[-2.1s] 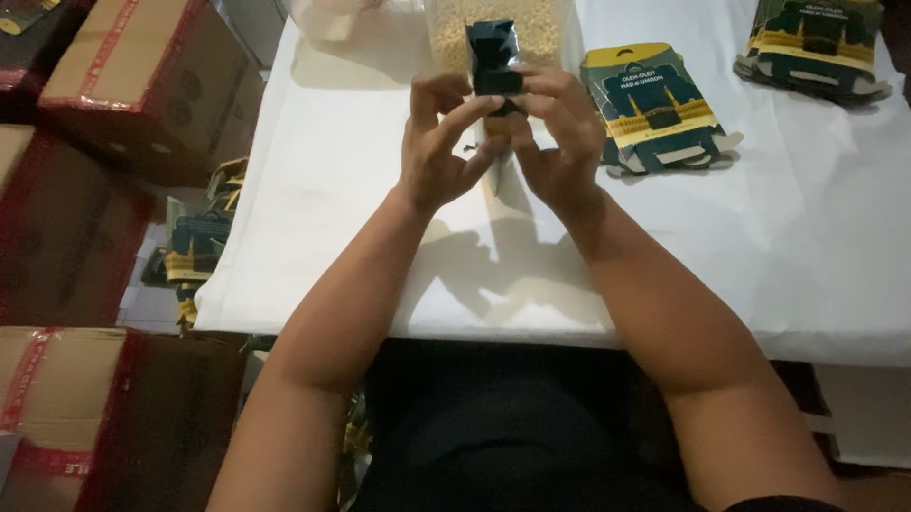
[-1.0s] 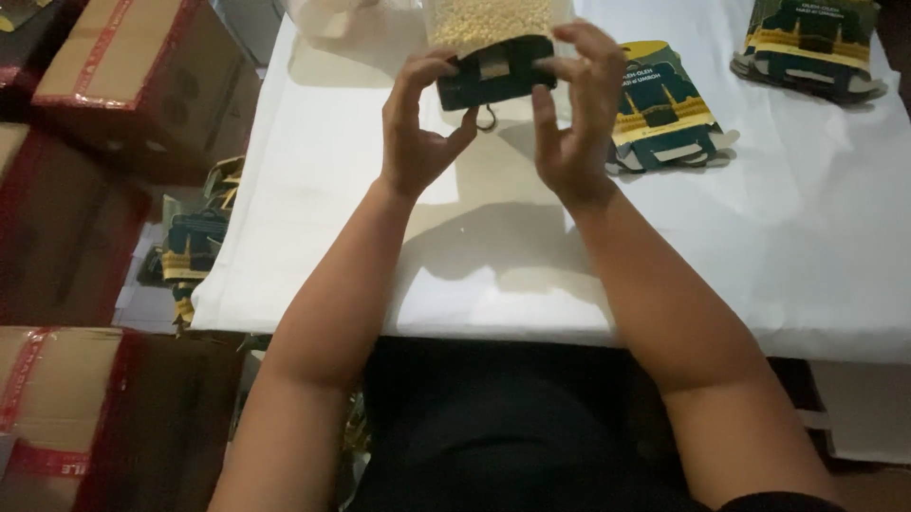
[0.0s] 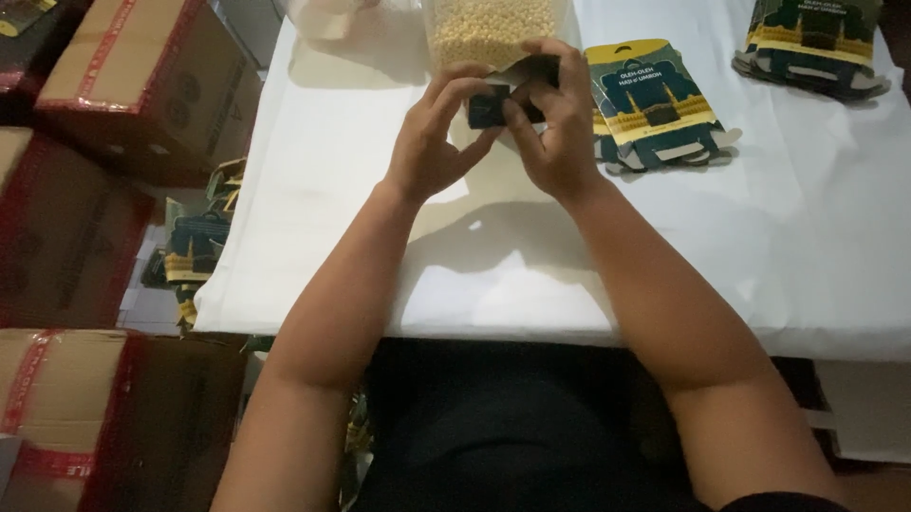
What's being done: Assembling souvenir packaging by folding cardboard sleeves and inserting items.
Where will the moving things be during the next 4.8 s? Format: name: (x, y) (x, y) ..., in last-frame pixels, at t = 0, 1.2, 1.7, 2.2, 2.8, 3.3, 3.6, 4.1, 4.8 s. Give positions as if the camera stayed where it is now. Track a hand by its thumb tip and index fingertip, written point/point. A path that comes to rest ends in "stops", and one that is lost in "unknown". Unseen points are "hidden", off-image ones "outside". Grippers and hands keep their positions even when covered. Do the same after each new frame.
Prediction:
green and yellow cardboard souvenir box: (501, 100) (485, 95) (480, 94) (488, 69) (477, 73) (500, 104) (502, 112) (497, 109) (495, 90)
left hand: (498, 123)/(487, 90) (499, 121)/(493, 112) (489, 115)/(481, 116) (467, 87)/(453, 53) (451, 77)/(411, 32) (516, 166)/(487, 77) (510, 161)/(490, 102) (504, 151)/(480, 104) (492, 123)/(444, 32)
right hand: (503, 102)/(505, 82) (503, 100)/(497, 73) (494, 114)/(499, 78) (525, 83)/(531, 51) (491, 112)/(524, 64) (522, 126)/(515, 70) (499, 127)/(518, 66) (506, 116)/(509, 64) (497, 117)/(524, 53)

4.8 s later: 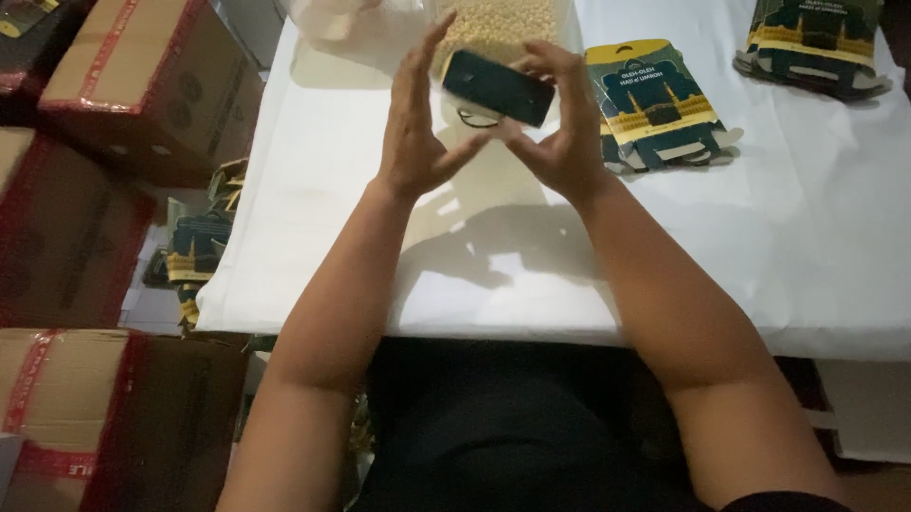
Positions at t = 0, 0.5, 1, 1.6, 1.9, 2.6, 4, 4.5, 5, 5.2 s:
green and yellow cardboard souvenir box: (497, 90) (491, 99) (492, 40) (502, 95) (482, 82) (491, 97) (487, 116) (471, 113) (481, 112) (486, 116)
left hand: (493, 123)/(446, 32) (484, 133)/(465, 74) (440, 75)/(402, 32) (491, 111)/(451, 38) (515, 137)/(442, 33) (517, 138)/(472, 49) (453, 91)/(453, 89) (462, 86)/(441, 104) (437, 73)/(434, 41) (440, 81)/(461, 59)
right hand: (498, 116)/(526, 53) (490, 133)/(513, 70) (527, 73)/(607, 16) (528, 83)/(553, 32) (529, 90)/(515, 40) (534, 110)/(508, 75) (513, 96)/(529, 75) (460, 128)/(465, 78) (530, 79)/(532, 78) (534, 92)/(528, 64)

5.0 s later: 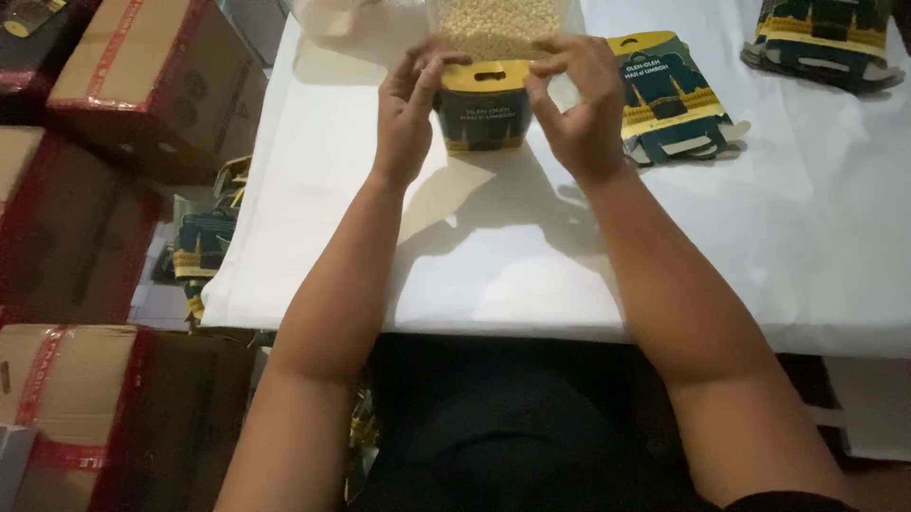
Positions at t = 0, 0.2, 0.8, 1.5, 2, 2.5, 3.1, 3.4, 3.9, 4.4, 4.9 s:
green and yellow cardboard souvenir box: (484, 107) (489, 111) (296, 114) hidden hidden hidden hidden hidden hidden hidden hidden
green and yellow cardboard souvenir box: (666, 97) (666, 97) (666, 97) (666, 97) (666, 97) (662, 73) (496, 83) (483, 44) (500, 71) (495, 79) (498, 88)
left hand: (440, 67)/(437, 35) (443, 76)/(464, 53) (281, 137)/(220, 100) (279, 69)/(246, 65) (504, 153)/(504, 120) (488, 149)/(487, 117) (437, 83)/(468, 83) (451, 79)/(454, 58) (508, 142)/(473, 48) (508, 134)/(454, 40) (488, 115)/(464, 54)
right hand: (533, 73)/(536, 72) (537, 86)/(531, 57) (475, 186)/(469, 139) (470, 175)/(466, 147) (590, 97)/(600, 104) (660, 85)/(670, 75) (501, 90)/(518, 84) (555, 65)/(558, 15) (514, 128)/(512, 38) (512, 100)/(555, 29) (503, 90)/(498, 60)

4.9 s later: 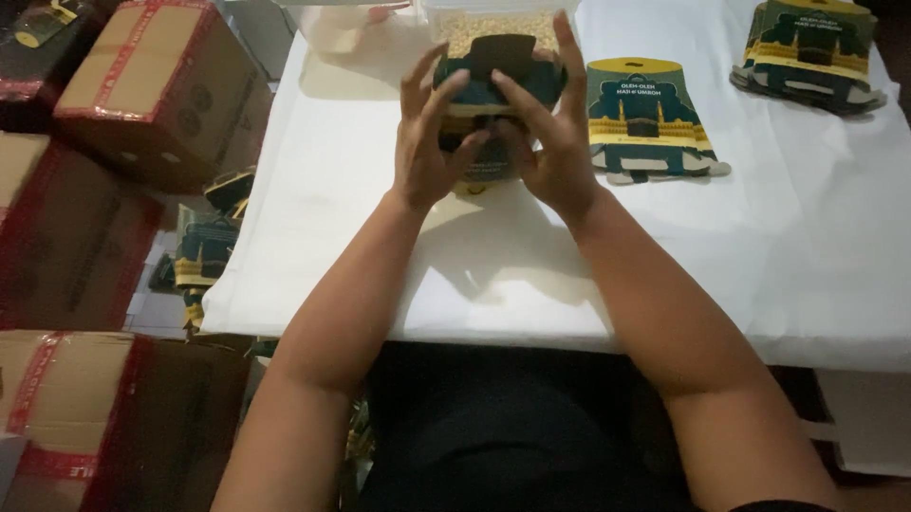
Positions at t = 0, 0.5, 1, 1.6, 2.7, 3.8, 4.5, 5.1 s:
green and yellow cardboard souvenir box: (491, 108) (477, 114) (481, 105) (484, 111) (505, 87) (491, 99) (483, 91) (503, 113)
left hand: (483, 132)/(460, 73) (450, 101)/(444, 83) (486, 130)/(490, 105) (485, 134)/(473, 110) (482, 123)/(458, 73) (498, 130)/(481, 118) (461, 113)/(440, 84) (493, 137)/(481, 100)
right hand: (497, 108)/(493, 80) (527, 108)/(517, 76) (490, 131)/(509, 91) (483, 125)/(504, 111) (541, 98)/(548, 62) (494, 121)/(499, 111) (525, 111)/(534, 79) (499, 116)/(500, 98)

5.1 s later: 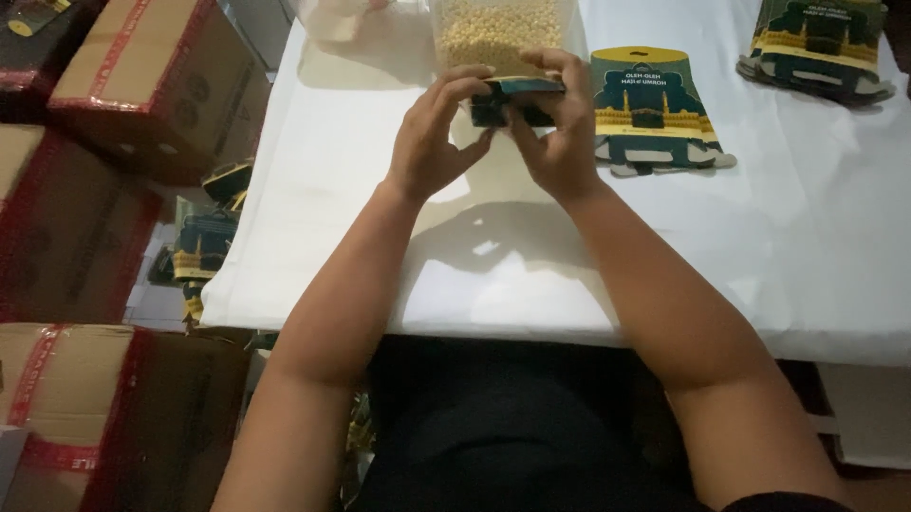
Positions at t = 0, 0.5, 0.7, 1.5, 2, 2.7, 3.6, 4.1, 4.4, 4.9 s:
green and yellow cardboard souvenir box: (510, 102) (508, 102) (503, 91) (488, 105) (484, 82) (481, 80) (503, 111) (500, 103) (502, 82) (487, 95)
left hand: (496, 128)/(485, 90) (498, 124)/(483, 100) (481, 117)/(483, 85) (498, 122)/(497, 118) (486, 106)/(468, 70) (453, 82)/(417, 43) (510, 157)/(485, 97) (513, 154)/(481, 90) (506, 145)/(481, 72) (467, 114)/(457, 76)
right hand: (503, 106)/(504, 88) (518, 99)/(516, 72) (538, 97)/(524, 49) (508, 104)/(506, 97) (514, 97)/(523, 68) (493, 121)/(518, 78) (497, 122)/(514, 66) (507, 123)/(525, 55) (495, 124)/(541, 46) (500, 125)/(530, 53)

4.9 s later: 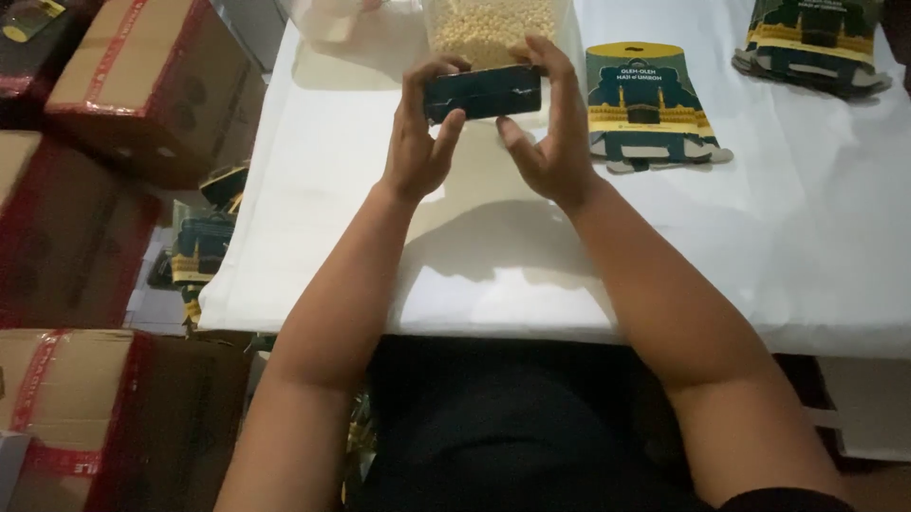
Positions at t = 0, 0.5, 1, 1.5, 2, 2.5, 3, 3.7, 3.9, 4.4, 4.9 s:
green and yellow cardboard souvenir box: (484, 94) (488, 105) (504, 61) (500, 67) (475, 96) (493, 103) (479, 116) (480, 116) (479, 124) stops
left hand: (464, 113)/(453, 75) (479, 130)/(461, 83) (455, 87)/(432, 52) (456, 86)/(413, 36) (501, 137)/(431, 32) (513, 147)/(467, 59) (448, 95)/(433, 37) (439, 87)/(439, 78) (451, 93)/(445, 94) (446, 86)/(449, 107) (457, 139)/(464, 101)
right hand: (497, 124)/(526, 51) (485, 128)/(510, 79) (527, 77)/(609, 20) (539, 73)/(570, 33) (530, 85)/(521, 73) (524, 123)/(496, 89) (514, 95)/(518, 82) (504, 108)/(542, 42) (514, 104)/(527, 84) (484, 108)/(488, 74) (511, 102)/(502, 69)

